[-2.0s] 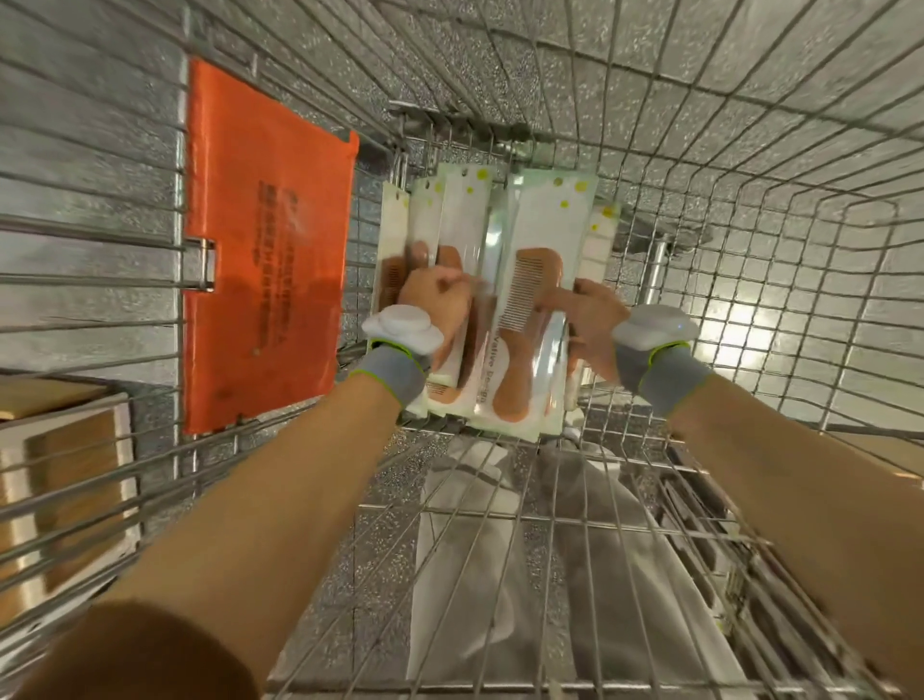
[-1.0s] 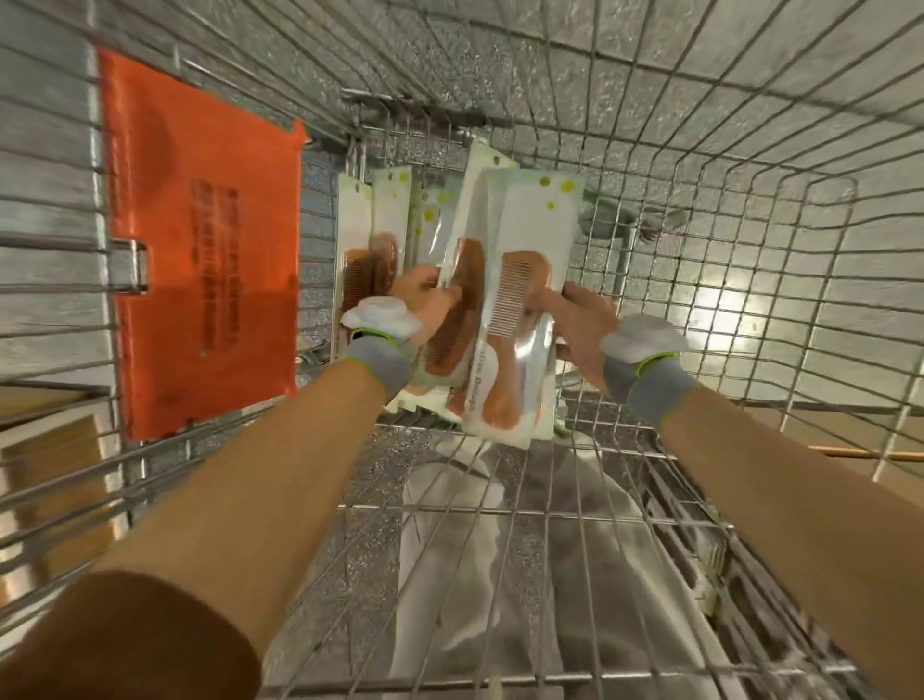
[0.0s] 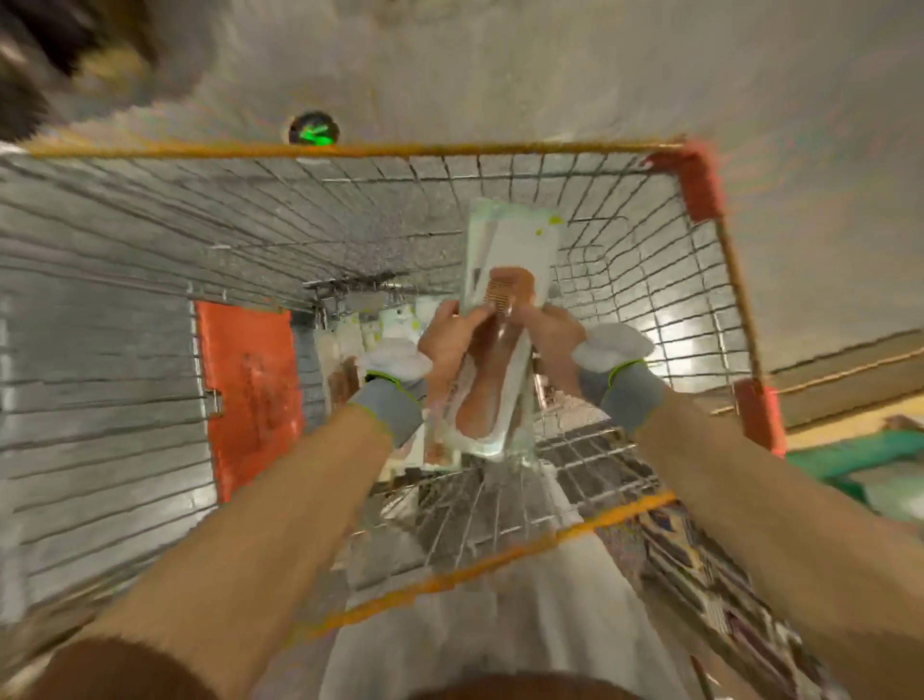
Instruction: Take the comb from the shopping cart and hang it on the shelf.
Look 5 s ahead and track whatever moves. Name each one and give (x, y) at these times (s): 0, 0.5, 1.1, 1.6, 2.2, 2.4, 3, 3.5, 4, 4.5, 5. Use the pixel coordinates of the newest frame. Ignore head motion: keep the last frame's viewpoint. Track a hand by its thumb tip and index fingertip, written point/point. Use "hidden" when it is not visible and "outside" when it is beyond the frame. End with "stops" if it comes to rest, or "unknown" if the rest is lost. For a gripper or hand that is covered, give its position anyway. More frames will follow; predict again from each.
left hand: (506, 294)/(489, 306) (885, 360)/(783, 327) unknown
right hand: (526, 319)/(520, 319) (852, 422)/(861, 413) unknown

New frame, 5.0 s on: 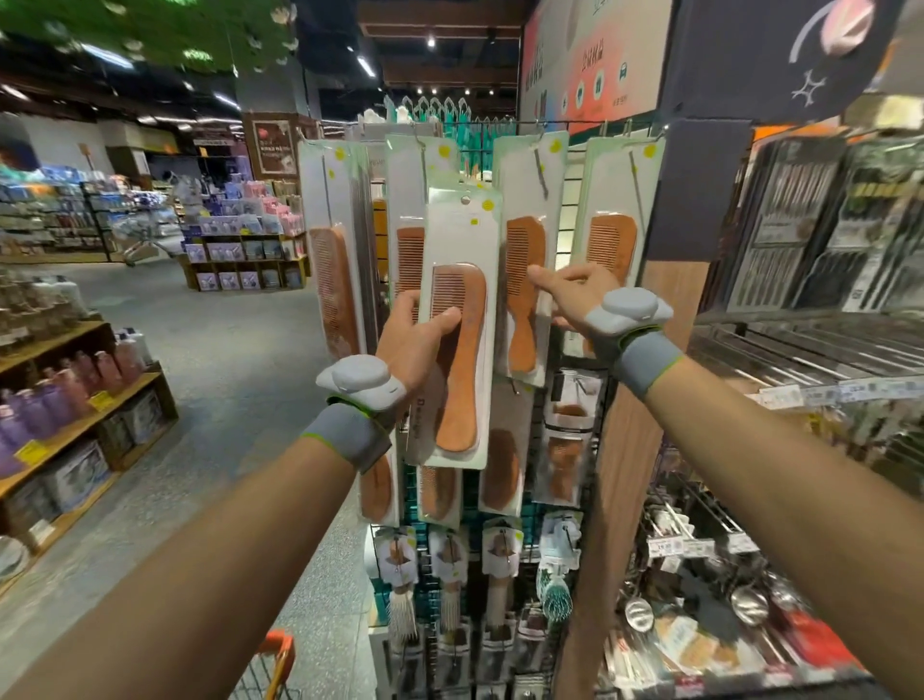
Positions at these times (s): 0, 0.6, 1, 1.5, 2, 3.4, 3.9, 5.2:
packaged wooden comb with handle: (528, 263) (521, 235) stops
packaged wooden comb with handle: (458, 329) (511, 362) (601, 307) (650, 265) (616, 257) (605, 251) (605, 251) hidden
packaged wooden comb with handle: hidden hidden (532, 317) (552, 295) (549, 294) (655, 275) (650, 259) (617, 256)
packaged curved wooden comb: hidden hidden hidden hidden hidden (564, 290) (558, 286) (545, 298)
left hand: (454, 308)/(445, 294) (523, 331)/(495, 325) (540, 301)/(534, 292) (539, 280)/(532, 269) (537, 279)/(533, 272) (559, 292)/(551, 280) (555, 292)/(550, 286) (548, 297)/(537, 292)
right hand: (520, 259)/(540, 284) (525, 358)/(542, 360) (620, 295)/(617, 294) (675, 272)/(670, 269) (631, 262)/(637, 270) (676, 258)/(672, 264) (671, 251)/(666, 258) (611, 259)/(632, 265)

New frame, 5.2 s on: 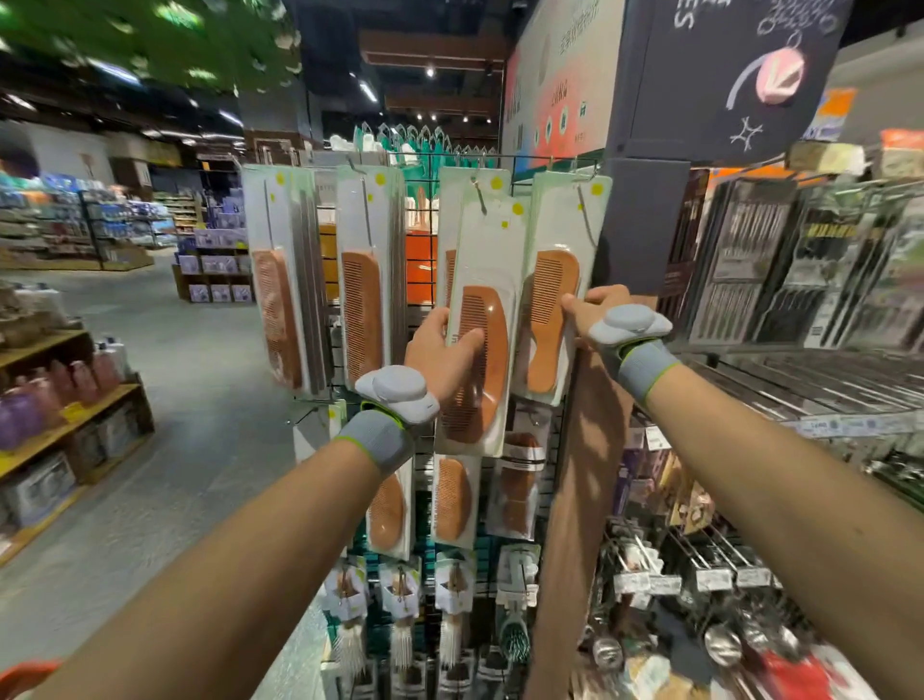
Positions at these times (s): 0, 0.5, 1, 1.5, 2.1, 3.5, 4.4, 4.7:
packaged curved wooden comb: (481, 329) (455, 370) (371, 524) (417, 550) (462, 522) hidden hidden hidden
left hand: (482, 328)/(474, 323) (442, 355)/(449, 355) (361, 505)/(351, 520) (395, 531)/(384, 533) (446, 510)/(436, 515) outside outside outside
right hand: (553, 292)/(577, 298) (478, 366)/(481, 370) (389, 517)/(393, 531) (431, 552)/(433, 561) (479, 525)/(481, 529) outside outside outside

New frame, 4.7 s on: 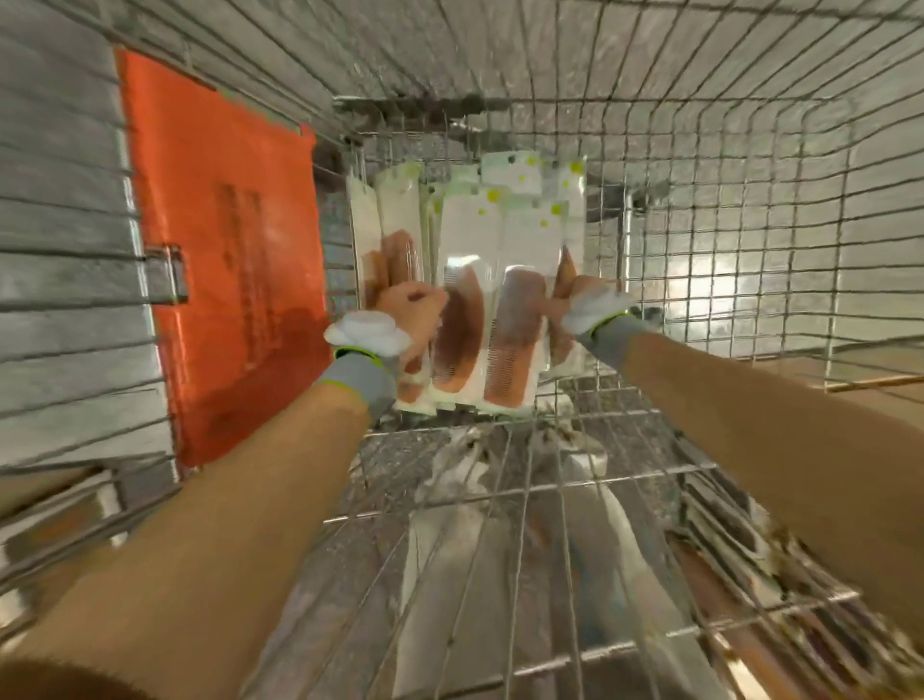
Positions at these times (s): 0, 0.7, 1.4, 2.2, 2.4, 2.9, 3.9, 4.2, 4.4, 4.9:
packaged rectangular wooden comb: (520, 310) (444, 311) (423, 278) hidden hidden hidden hidden hidden hidden hidden
packaged rectangular wooden comb: hidden (516, 266) (516, 261) (438, 296) (444, 297) (442, 286) hidden hidden hidden hidden
packaged curved wooden comb: (570, 267) (570, 267) (570, 267) (562, 269) (563, 270) (523, 278) (422, 302) (418, 313) (422, 315) (422, 321)
left hand: (441, 297)/(448, 295) (451, 309)/(441, 304) (422, 277)/(419, 275) (429, 272)/(420, 279) (434, 277)/(426, 281) (443, 262)/(423, 273) (400, 259)/(396, 271) (408, 269)/(394, 278) (401, 271)/(393, 279) (405, 280)/(397, 290)
right hand: (526, 300)/(559, 268) (545, 266)/(566, 278) (533, 268)/(539, 266) (560, 270)/(594, 253) (573, 276)/(610, 247) (528, 275)/(547, 251) (519, 278)/(544, 268) (537, 265)/(542, 252) (509, 275)/(531, 268) (481, 250)/(517, 239)

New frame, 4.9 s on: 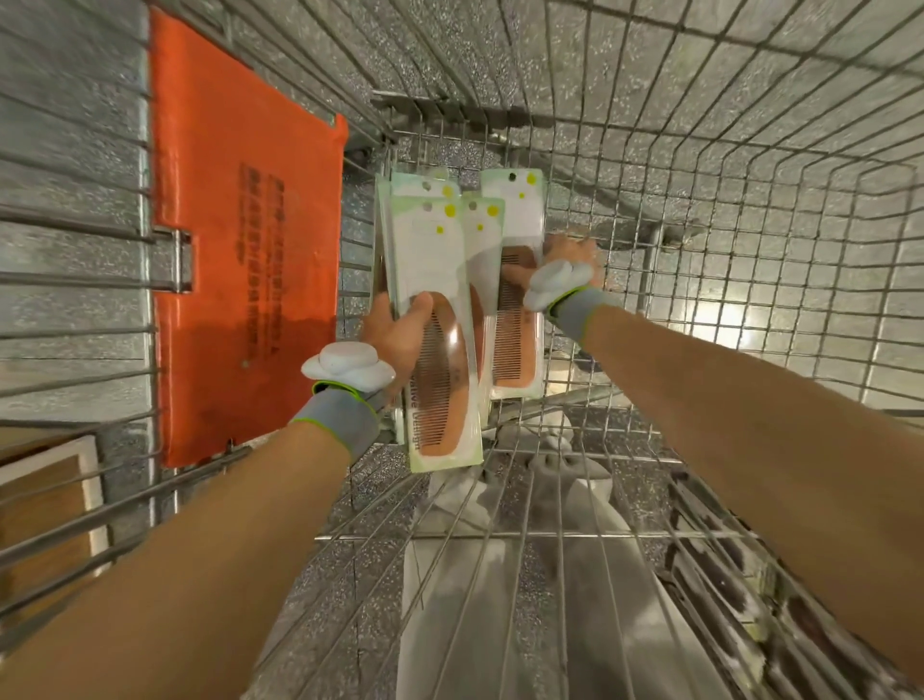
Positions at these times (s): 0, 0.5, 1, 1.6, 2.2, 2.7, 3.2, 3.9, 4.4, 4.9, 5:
packaged curved wooden comb: (436, 336) (452, 322) (607, 258) hidden hidden hidden hidden hidden hidden hidden hidden
packaged rectangular wooden comb: (514, 286) (561, 272) (879, 273) hidden hidden hidden hidden hidden hidden hidden hidden
left hand: (424, 290)/(413, 298) (435, 271)/(427, 280) (693, 80)/(579, 121) unknown
right hand: (505, 267)/(543, 261) (558, 240)/(585, 238) outside/(922, 138) unknown

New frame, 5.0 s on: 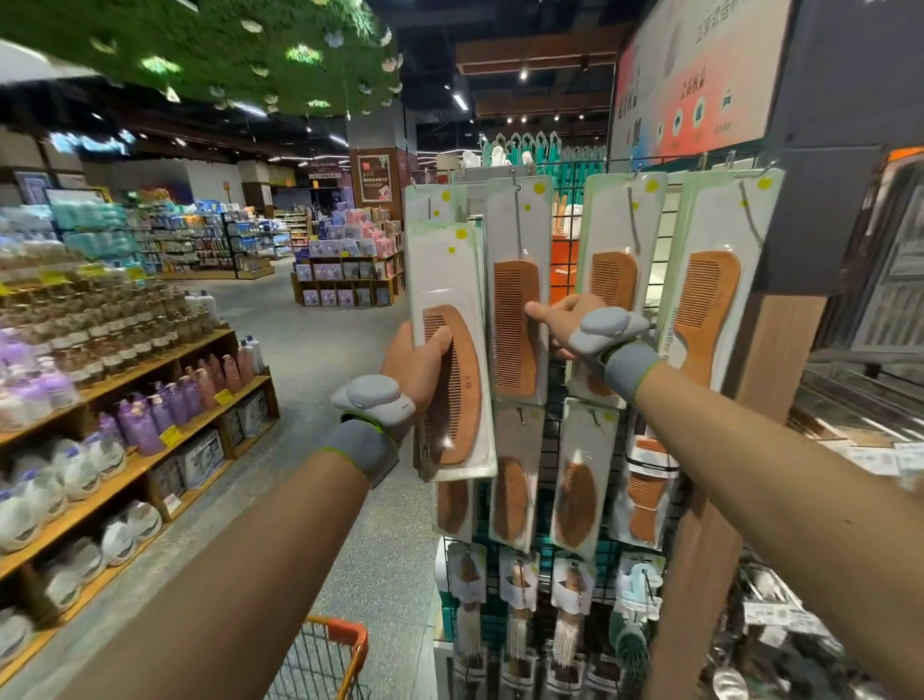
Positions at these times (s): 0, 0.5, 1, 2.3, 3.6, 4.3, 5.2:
packaged rectangular wooden comb: hidden hidden hidden hidden (465, 401) (443, 383) (464, 405)
packaged rectangular wooden comb: hidden hidden (493, 517) (520, 523) (502, 450) (510, 302) (515, 296)
packaged curved wooden comb: (452, 354) (470, 401) (557, 527) (590, 501) (578, 498) stops
left hand: (447, 323)/(447, 327) (474, 370)/(469, 375) (499, 510)/(504, 495) (512, 510)/(518, 503) (486, 433)/(477, 421) (442, 358)/(445, 358) (461, 386)/(463, 385)
right hand: (523, 298)/(545, 324) (478, 406)/(499, 394) (562, 532)/(563, 541) (589, 490)/(607, 519) (511, 462)/(525, 470) (526, 310)/(537, 311) (533, 357)/(548, 365)

